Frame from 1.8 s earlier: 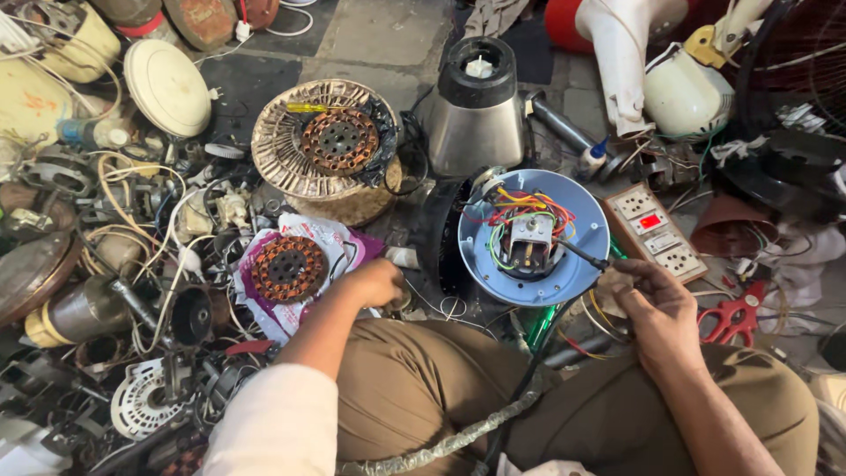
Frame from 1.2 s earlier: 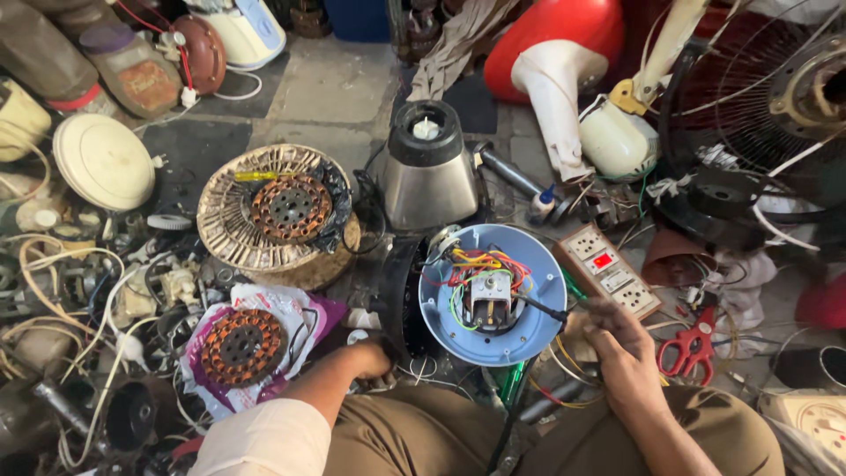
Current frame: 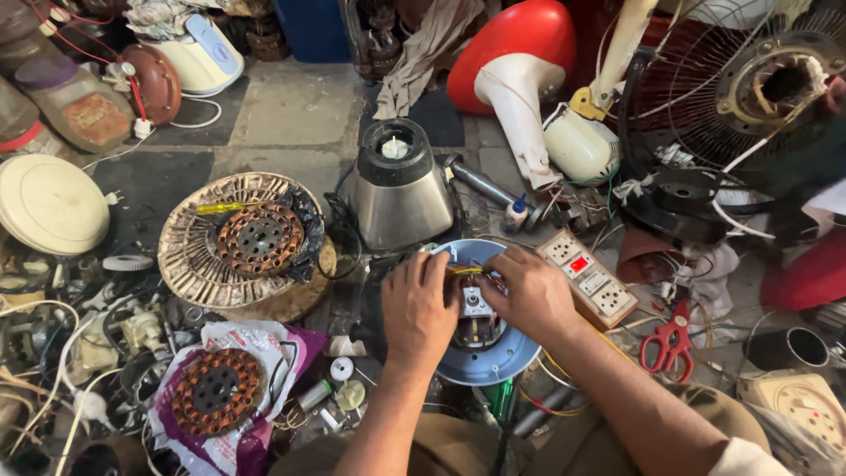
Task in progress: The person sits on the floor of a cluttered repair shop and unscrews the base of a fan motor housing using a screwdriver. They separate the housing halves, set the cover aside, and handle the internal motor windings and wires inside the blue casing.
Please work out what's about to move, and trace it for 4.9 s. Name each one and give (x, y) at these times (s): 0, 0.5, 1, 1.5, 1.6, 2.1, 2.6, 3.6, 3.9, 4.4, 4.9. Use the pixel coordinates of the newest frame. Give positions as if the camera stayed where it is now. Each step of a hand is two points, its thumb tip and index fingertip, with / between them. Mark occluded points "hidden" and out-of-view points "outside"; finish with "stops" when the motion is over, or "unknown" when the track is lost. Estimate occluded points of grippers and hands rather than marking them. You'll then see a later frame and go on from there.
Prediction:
left hand: (458, 285)/(444, 254) (455, 287)/(447, 264) (457, 291)/(450, 268) (481, 375)/(489, 356) (462, 343)/(469, 330) (467, 295)/(467, 286) (473, 292)/(478, 280) (490, 293)/(478, 283) (496, 299)/(493, 287) (481, 283)/(475, 281) (482, 326)/(470, 290)
right hand: (481, 282)/(489, 270) (475, 290)/(486, 265) (521, 275)/(511, 268) (517, 333)/(500, 319) (510, 323)/(493, 306) (497, 324)/(485, 279) (507, 314)/(494, 277) (460, 70)/(395, 86) (435, 113)/(395, 112) (564, 277)/(548, 267) (567, 276)/(554, 267)

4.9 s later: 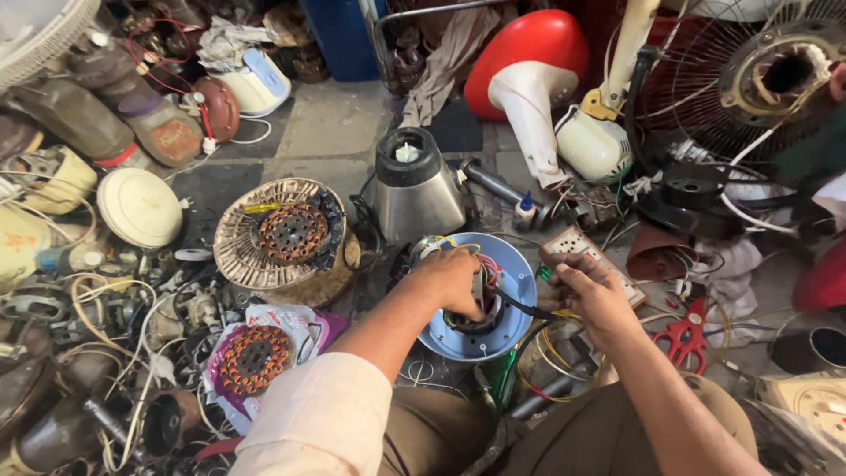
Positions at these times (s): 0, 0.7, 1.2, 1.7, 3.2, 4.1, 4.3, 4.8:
left hand: (478, 311)/(470, 279) (480, 286)/(493, 263) (486, 262)/(486, 258) (498, 367)/(494, 360) (449, 257)/(448, 254) (448, 287)/(448, 284) (448, 285)/(449, 274) (451, 272)/(453, 285)
right hand: (561, 266)/(550, 258) (354, 250)/(321, 246) (542, 255)/(519, 237) (529, 369)/(524, 370) (463, 300)/(445, 265) (477, 304)/(468, 262) (485, 237)/(493, 218) (503, 329)/(493, 303)

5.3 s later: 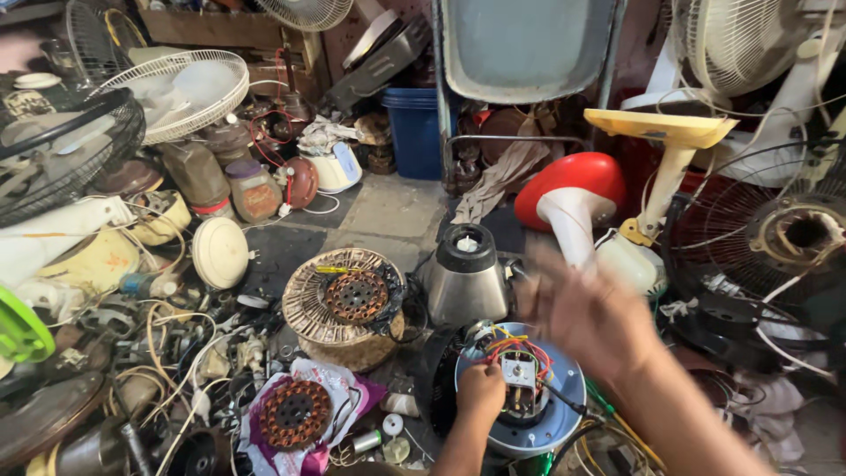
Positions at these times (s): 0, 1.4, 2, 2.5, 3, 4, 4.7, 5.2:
light blue motor housing with wiring and cord: (521, 389) (516, 384) (514, 383) (521, 380) (539, 380) (557, 382) stops
black vented base cover: (438, 383) (438, 383) (438, 383) (443, 361) (472, 343) (518, 315) (521, 314) (525, 312)
left hand: (500, 353)/(502, 374) (482, 406)/(483, 390) (474, 432)/(475, 429) (465, 397)/(481, 400) (473, 393)/(485, 394) (523, 399)/(539, 400) (523, 396)/(544, 404) (526, 394)/(545, 404)
right hand: (576, 272)/(541, 267) (500, 394)/(497, 376) (498, 407)/(498, 379) (495, 386)/(500, 368) (525, 370)/(529, 364) (586, 346)/(580, 352) (587, 341)/(581, 350) (590, 339)/(586, 349)

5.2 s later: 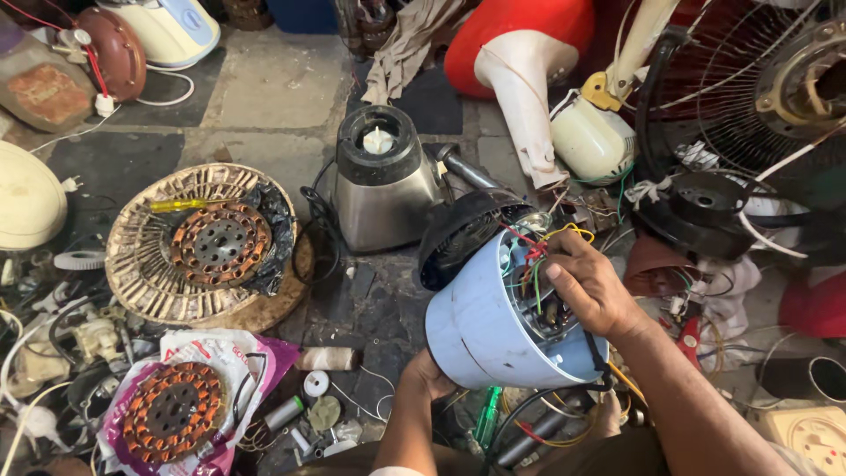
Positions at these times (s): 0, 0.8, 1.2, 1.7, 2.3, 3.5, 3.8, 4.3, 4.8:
light blue motor housing with wiring and cord: (509, 312) (507, 308) (505, 310) (504, 315) (499, 326) (505, 315) stops
black vented base cover: (465, 233) (474, 229) (472, 228) (489, 232) (487, 248) (503, 233) stops
left hand: (472, 322)/(494, 327) (468, 322)/(489, 321) (463, 317)/(487, 317) (421, 316)/(454, 302) (408, 315)/(442, 307) (461, 319)/(481, 319) (469, 327)/(487, 323) (467, 327)/(483, 325) (464, 322)/(483, 320)
right hand: (553, 271)/(545, 278) (555, 260)/(543, 274) (550, 263)/(540, 276) (551, 281)/(543, 280) (535, 319)/(528, 293) (561, 294)/(552, 278) (555, 296)/(544, 276) stops

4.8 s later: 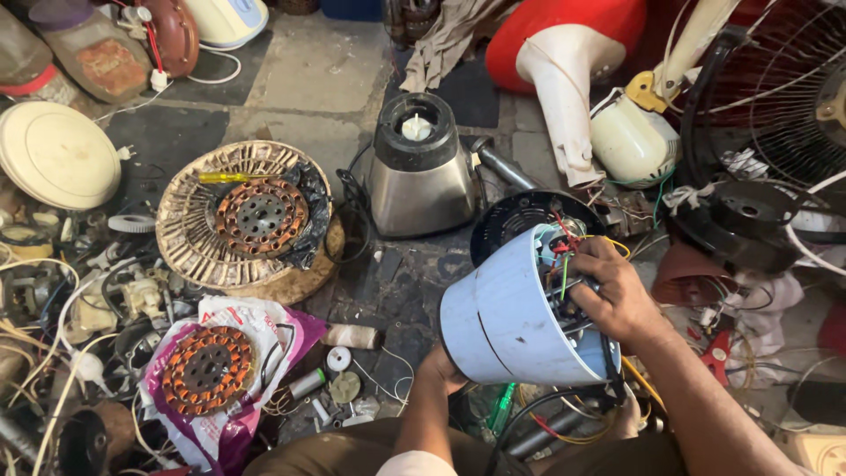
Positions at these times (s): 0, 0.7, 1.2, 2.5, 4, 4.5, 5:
light blue motor housing with wiring and cord: (525, 308) (523, 311) (521, 311) (518, 312) (525, 314) (502, 327) (468, 327)
small reddish piece of sandpaper: hidden hidden hidden hidden hidden (598, 290) (539, 335)
left hand: (487, 312)/(506, 313) (485, 316)/(507, 320) (481, 314)/(501, 316) (476, 317)/(496, 314) (537, 310)/(493, 253) (449, 343)/(422, 289) (413, 345)/(381, 315)
right hand: (576, 291)/(569, 270) (573, 298)/(560, 277) (567, 291)/(557, 269) (559, 293)/(551, 271) (571, 271)/(561, 263) (621, 287)/(618, 269) (560, 337)/(553, 333)

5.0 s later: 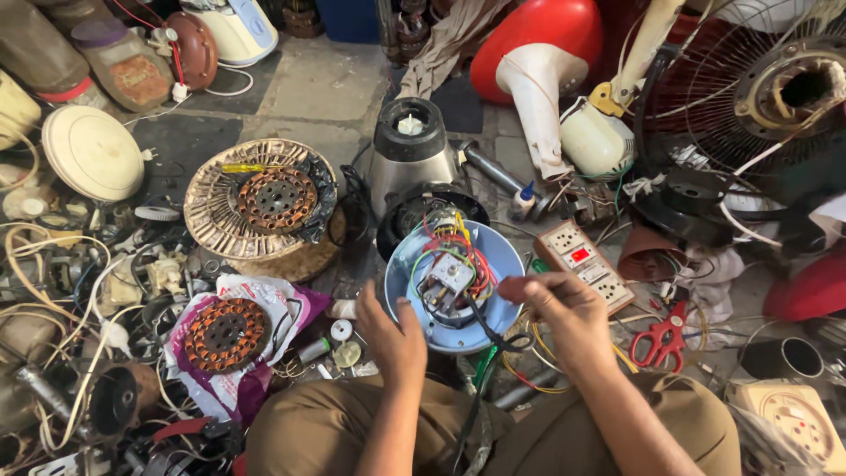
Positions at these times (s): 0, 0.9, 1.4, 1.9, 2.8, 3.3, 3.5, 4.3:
light blue motor housing with wiring and cord: (455, 284) (458, 292) (455, 293) (454, 293) (417, 290) stops
left hand: (409, 300)/(381, 276) (440, 259)/(431, 275) (441, 258)/(433, 268) (486, 291)/(433, 270) (383, 243)/(390, 247) (372, 242)/(383, 248) stops
right hand: (532, 288)/(526, 287) (517, 293)/(524, 275) (506, 295)/(515, 276) (500, 298)/(511, 269) (455, 306)/(438, 308) (449, 306)/(451, 303) (449, 305)/(439, 306) (448, 310)/(447, 305)

